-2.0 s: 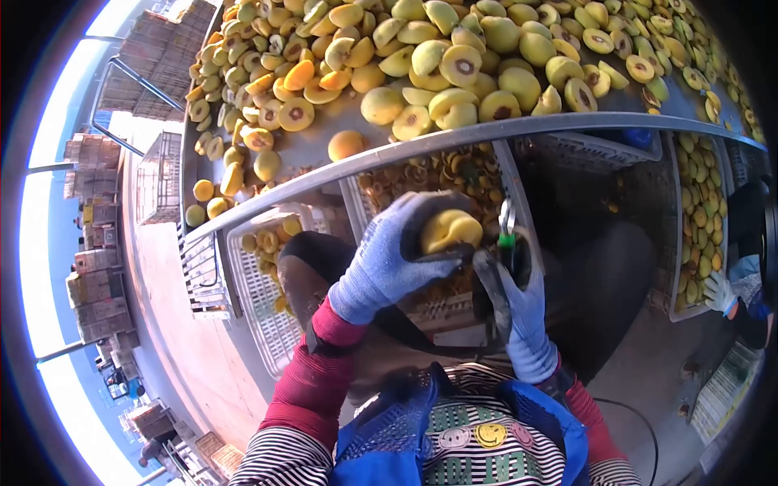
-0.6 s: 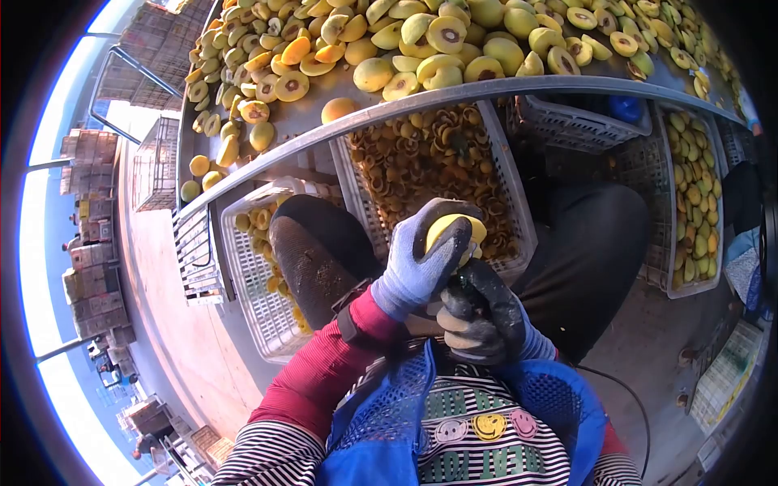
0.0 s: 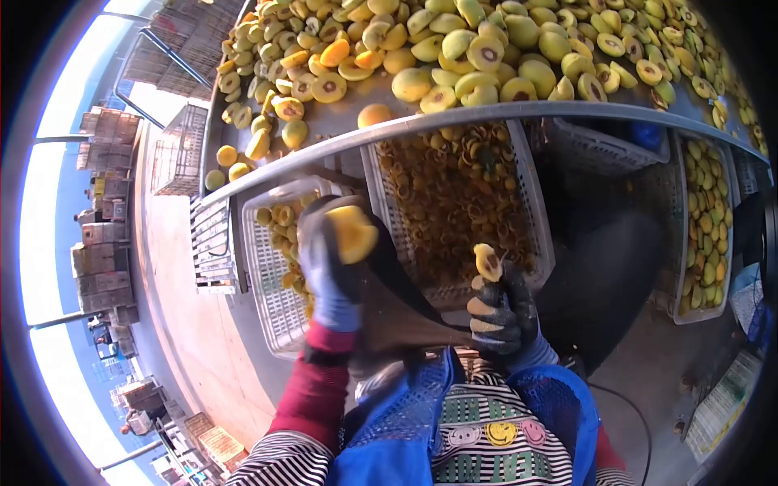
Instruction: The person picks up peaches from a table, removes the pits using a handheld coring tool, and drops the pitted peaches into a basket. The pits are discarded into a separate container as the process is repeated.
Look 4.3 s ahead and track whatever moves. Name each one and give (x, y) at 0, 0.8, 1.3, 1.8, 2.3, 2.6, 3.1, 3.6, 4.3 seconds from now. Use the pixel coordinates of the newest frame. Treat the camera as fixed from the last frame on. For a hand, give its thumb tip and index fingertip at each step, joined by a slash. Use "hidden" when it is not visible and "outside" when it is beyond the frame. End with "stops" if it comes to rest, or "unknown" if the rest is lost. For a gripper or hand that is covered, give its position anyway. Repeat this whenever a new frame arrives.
green-handled coring tool: (494, 279) (485, 241) (480, 240) (486, 273) (499, 265) (487, 271) (491, 279) (502, 241) (489, 257)
orange-yellow peach half: (288, 108) (351, 94) (467, 212) (489, 242) (440, 244) (448, 247) (456, 269) (445, 294) (441, 277)
peach pit: hidden hidden (469, 218) (487, 249) (489, 246) hidden hidden hidden hidden
left hand: (329, 218)/(346, 209) (364, 99)/(346, 86) (450, 193)/(459, 189) (476, 222)/(480, 220) (428, 215)/(430, 219) (449, 232)/(449, 228) (448, 242)/(445, 247) (438, 260)/(446, 265) (427, 286)/(432, 247)
right hand: (510, 264)/(492, 288) (489, 242)/(469, 264) (468, 248)/(473, 242) (496, 266)/(478, 299) (505, 270)/(497, 265) (495, 286)/(489, 255) (504, 295)/(492, 266) (516, 255)/(508, 231) (497, 272)/(492, 254)

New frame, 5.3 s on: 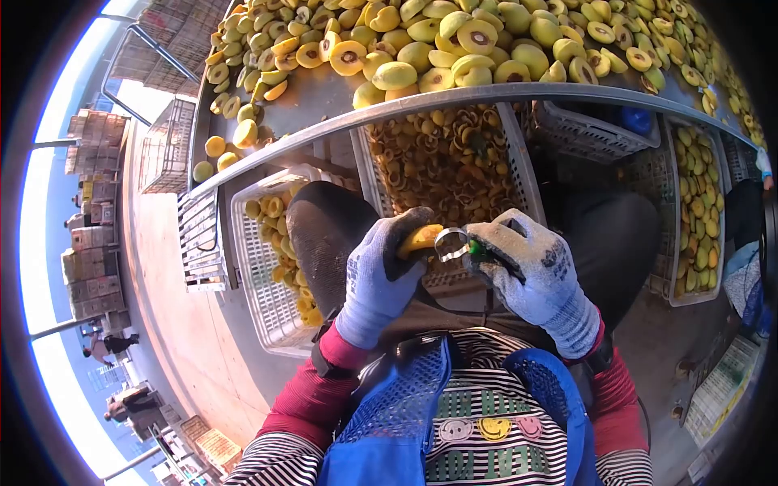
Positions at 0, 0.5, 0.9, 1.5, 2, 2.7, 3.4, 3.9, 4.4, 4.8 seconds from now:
green-handled coring tool: (473, 247) (501, 226) (486, 224) (525, 175) (495, 224) (492, 248) (488, 276) (495, 260) (500, 277) (504, 256)
orange-yellow peach half: (421, 241) (265, 216) hidden hidden hidden hidden hidden hidden hidden hidden
large yellow-green peach half: (395, 75) (395, 75) (395, 75) (454, 149) (472, 203) (490, 215) (485, 237) (498, 237) (502, 240) (467, 234)
peach pit: hidden hidden hidden (459, 146) (480, 208) hidden hidden hidden hidden (513, 323)
left hand: (421, 256)/(421, 214) (278, 227)/(257, 204) (308, 83)/(291, 79) (432, 118)/(440, 122) (453, 172)/(474, 176) (501, 212)/(497, 190) (493, 243)/(495, 221) (499, 228)/(501, 225) (515, 242)/(517, 225) (450, 214)/(456, 204)
right hand: (480, 261)/(476, 233) (499, 234)/(503, 226) (485, 237)/(488, 222) (503, 186)/(513, 162) (488, 228)/(501, 214) (489, 272)/(481, 266) (498, 264)/(494, 296) (506, 257)/(506, 294) (514, 265)/(514, 308) (521, 248)/(507, 270)

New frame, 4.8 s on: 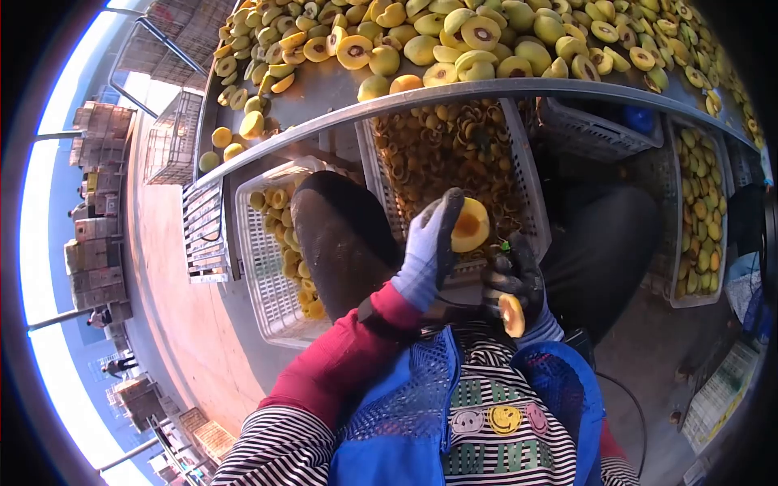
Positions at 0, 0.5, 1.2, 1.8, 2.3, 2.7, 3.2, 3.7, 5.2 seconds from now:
green-handled coring tool: (503, 247) (491, 222) (513, 181) (489, 224) (491, 237) (497, 257) (535, 239) (460, 244) (498, 212)
yellow-green peach half: (373, 89) (373, 89) (452, 132) (483, 191) (496, 206) (495, 223) (477, 227) (460, 221) hidden
peach pit: hidden hidden (454, 131) (484, 200) (498, 199) (509, 199) (523, 198) hidden hidden
left hand: (450, 204)/(457, 195) (352, 111)/(335, 107) (440, 131)/(443, 104) (476, 172)/(486, 162) (503, 200)/(498, 188) (494, 200)/(493, 193) (465, 204)/(471, 205) (440, 196)/(463, 195) (405, 71)/(379, 49)
right hand: (521, 240)/(506, 260) (500, 223)/(475, 231) (510, 192)/(498, 196) (474, 252)/(485, 223) (497, 250)/(476, 259) (511, 241)/(502, 274) (544, 230)/(541, 275) (476, 246)/(456, 284) (505, 212)/(486, 238)

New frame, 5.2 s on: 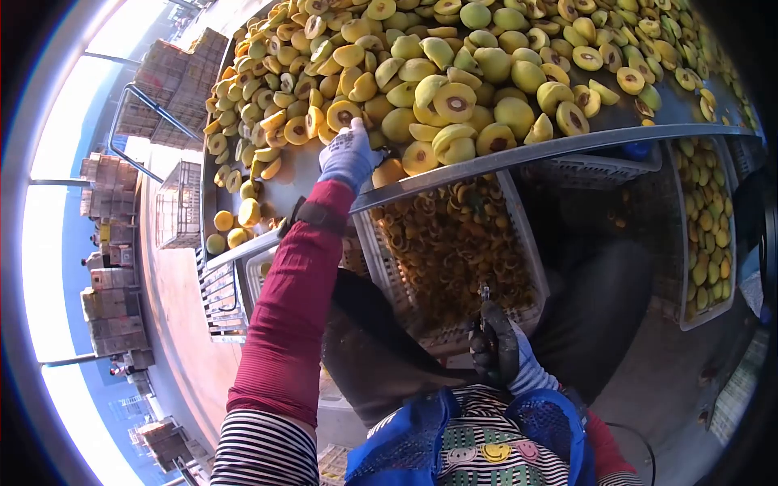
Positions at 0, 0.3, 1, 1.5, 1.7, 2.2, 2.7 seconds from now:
green-handled coring tool: (485, 303) (505, 292) (471, 321) (488, 338) (483, 346) (496, 332) (492, 294)
yellow-green peach half: hidden (373, 134) (465, 301) (478, 316) (489, 323) (293, 281) hidden
left hand: (385, 152)/(356, 129) (382, 146)/(365, 135) (446, 287)/(464, 276) (468, 303)/(477, 289) (478, 307)/(484, 295) (298, 288)/(288, 274) (396, 177)/(378, 151)
right hand: (491, 303)/(475, 328) (508, 293)/(488, 315) (463, 340)/(466, 312) (479, 358)/(487, 333) (483, 360)/(478, 348) (508, 321)/(492, 353) (497, 295)/(477, 322)

